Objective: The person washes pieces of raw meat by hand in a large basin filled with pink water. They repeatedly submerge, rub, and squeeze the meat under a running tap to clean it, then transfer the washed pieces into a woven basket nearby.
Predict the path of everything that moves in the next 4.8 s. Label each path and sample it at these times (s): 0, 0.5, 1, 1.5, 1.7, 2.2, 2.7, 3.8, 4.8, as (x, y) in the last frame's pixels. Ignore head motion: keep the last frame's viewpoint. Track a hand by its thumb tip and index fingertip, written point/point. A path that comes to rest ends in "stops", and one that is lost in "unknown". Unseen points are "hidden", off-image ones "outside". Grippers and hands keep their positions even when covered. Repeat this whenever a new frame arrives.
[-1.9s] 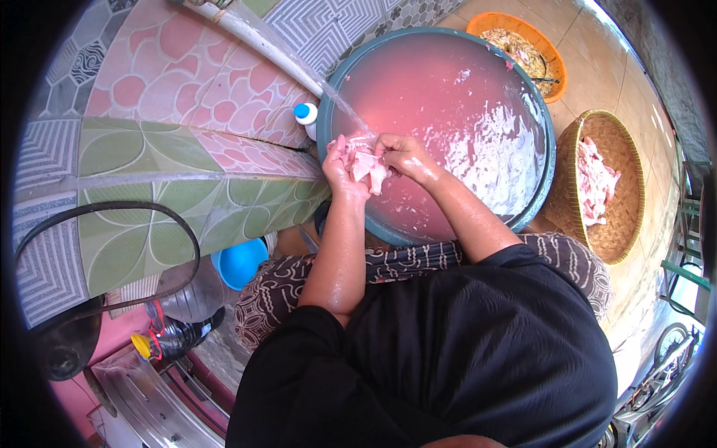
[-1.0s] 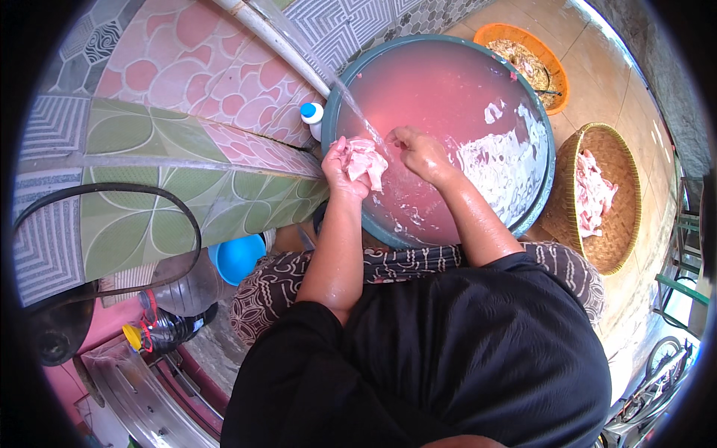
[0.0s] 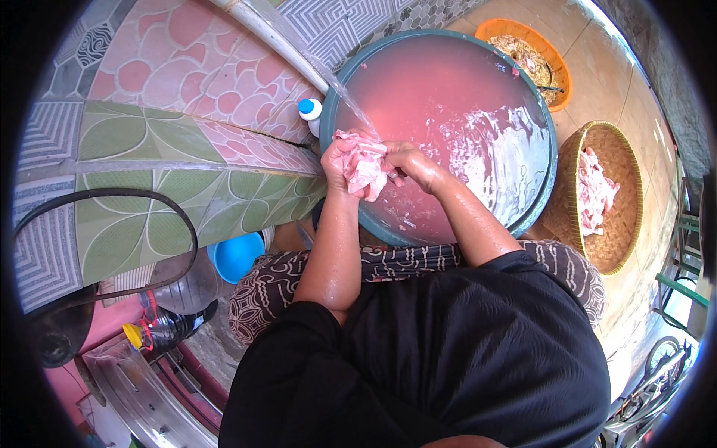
ragged raw chicken piece: (363, 164) (367, 166) (353, 163) (351, 165) (358, 163) (356, 165) (388, 148) (383, 151) (506, 107)
left hand: (347, 143)/(361, 138) (352, 147)/(369, 143) (340, 139)/(340, 134) (331, 138)/(347, 135) (339, 138)/(348, 135) (342, 136)/(350, 134) (374, 137)/(383, 135) (365, 133)/(382, 142) (381, 142)/(385, 129)
right hand: (380, 163)/(377, 165) (394, 151)/(391, 154) (438, 140)/(438, 140) (378, 154)/(372, 158) (391, 139)/(386, 145) (437, 128)/(436, 133) (406, 156)/(397, 126) (394, 144)/(387, 146) (529, 115)/(524, 107)

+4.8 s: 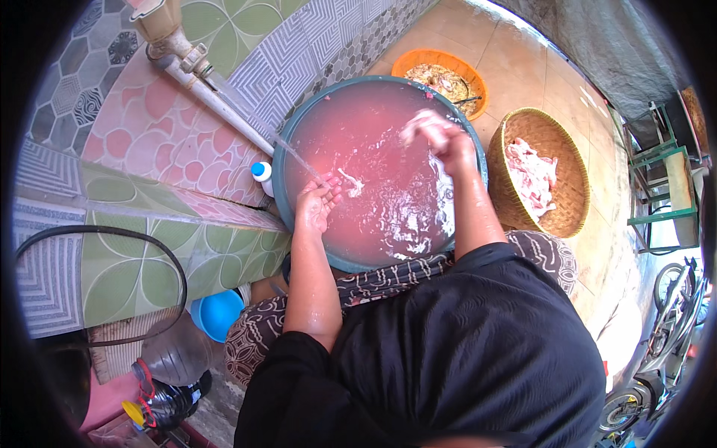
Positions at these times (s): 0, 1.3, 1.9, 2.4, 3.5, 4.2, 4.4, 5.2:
left hand: (327, 187)/(328, 176) (302, 194)/(301, 189) (309, 192)/(306, 187) (307, 191)/(305, 185) (339, 184)/(333, 177) (335, 185)/(338, 180) (354, 195)/(353, 186) (333, 186)/(345, 189)
right hand: (448, 127)/(443, 123) (442, 78)/(444, 72) (344, 204)/(341, 191) (360, 228)/(363, 220) (346, 192)/(341, 186) (347, 171)/(344, 179) (346, 166)/(346, 174) (338, 185)/(342, 190)

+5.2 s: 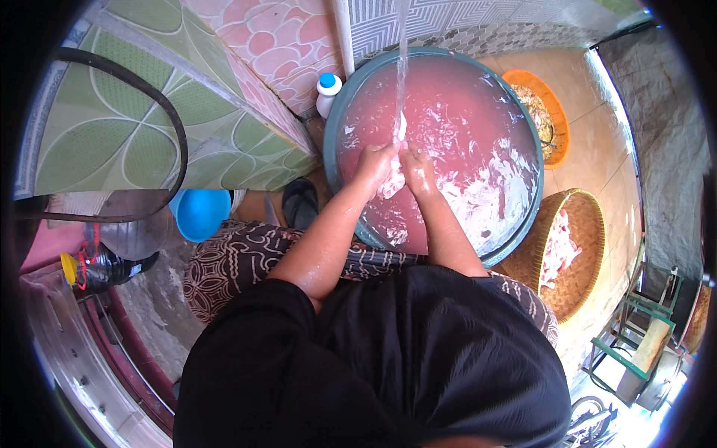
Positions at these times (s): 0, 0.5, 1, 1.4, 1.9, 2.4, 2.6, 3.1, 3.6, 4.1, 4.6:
raw chicken wing: (394, 164) (393, 145) (384, 147) (392, 149) (407, 157) (412, 150) (414, 146) (393, 155) (566, 217) hidden hidden
left hand: (395, 144)/(403, 154) (389, 147)/(393, 144) (389, 147)/(380, 137) (388, 139)/(388, 141) (404, 124)/(409, 131) (399, 119)/(415, 136) (419, 138)/(425, 144) (394, 122)/(405, 125) (377, 126)/(388, 127) (369, 132)/(372, 130) (376, 134)/(378, 134)
right hand: (399, 145)/(398, 152) (414, 137)/(395, 144) (391, 148)/(388, 143) (390, 177)/(391, 166) (401, 184)/(402, 176) (423, 167)/(430, 158) (413, 170)/(417, 158) (405, 187)/(412, 172) (573, 214)/(575, 215) (456, 208)/(464, 202) (430, 222)/(436, 217)

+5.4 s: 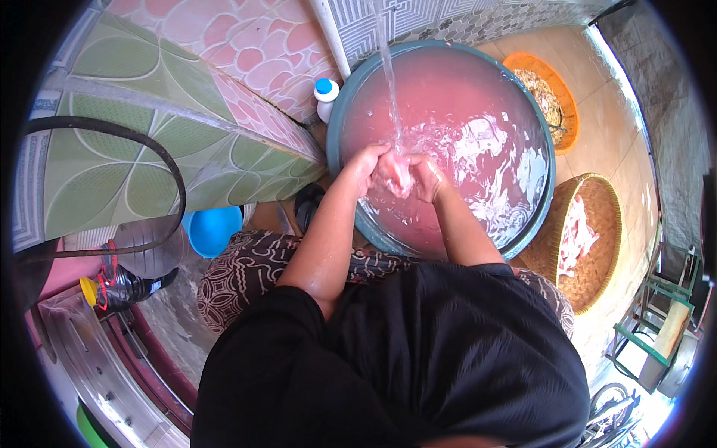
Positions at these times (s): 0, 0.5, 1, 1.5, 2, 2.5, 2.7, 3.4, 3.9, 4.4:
raw chicken piece with pale skin: (395, 174) (396, 163) (397, 156) (401, 161) (406, 163) (410, 171) (410, 168) (416, 162) (402, 159) (409, 154)
left hand: (387, 144)/(394, 151) (384, 146)/(396, 150) (399, 142)/(407, 151) (387, 143)/(395, 150) (410, 157)/(409, 145) (415, 173)/(416, 165) (413, 169)/(413, 161) (414, 161)/(416, 158) (390, 144)/(390, 147) (405, 148)/(404, 143)
right hand: (400, 159)/(388, 161) (402, 145)/(395, 145) (408, 145)/(412, 141) (414, 138)/(416, 142) (420, 150)/(420, 153) (416, 152)/(412, 158) (422, 141)/(415, 147) (433, 150)/(436, 150) (410, 152)/(406, 152) (417, 151)/(415, 151)

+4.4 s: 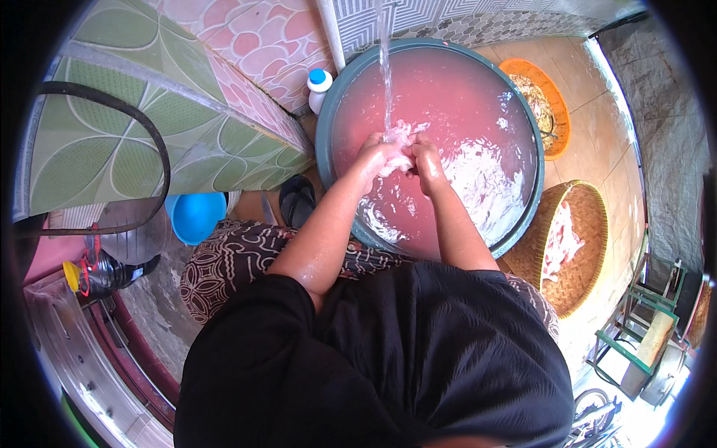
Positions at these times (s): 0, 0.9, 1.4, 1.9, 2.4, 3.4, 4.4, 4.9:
raw chicken piece with pale skin: (399, 150) (392, 159) (371, 144) (370, 145) (385, 154) stops
left hand: (396, 144)/(395, 139) (391, 154)/(392, 144) (363, 128)/(376, 132) (360, 129)/(374, 130) (376, 138)/(387, 141) (388, 129)/(389, 135) (365, 127)/(377, 133) (372, 129)/(378, 141)
right hand: (408, 147)/(405, 147) (442, 138)/(437, 139) (381, 164)/(375, 158) (386, 169)/(378, 163) (399, 162)/(391, 148) (389, 146)/(385, 156) (406, 142)/(406, 146) (396, 155)/(397, 153)

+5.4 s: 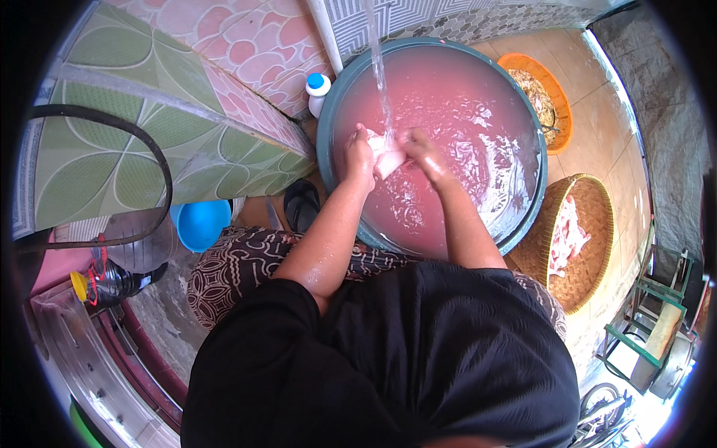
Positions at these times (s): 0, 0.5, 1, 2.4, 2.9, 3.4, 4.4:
raw chicken piece with pale skin: (385, 153) (402, 166) (403, 161) hidden hidden hidden hidden
left hand: (362, 126)/(375, 131) (390, 130)/(402, 140) (403, 142)/(401, 136) (375, 139)/(374, 132) (379, 144)/(379, 137) (392, 145)/(395, 140) (381, 135)/(384, 142)
right hand: (405, 142)/(403, 143) (419, 146)/(410, 148) (399, 172)/(398, 147) (436, 217)/(441, 216) (407, 219)/(408, 221) (387, 147)/(381, 155) (401, 164)/(399, 155)

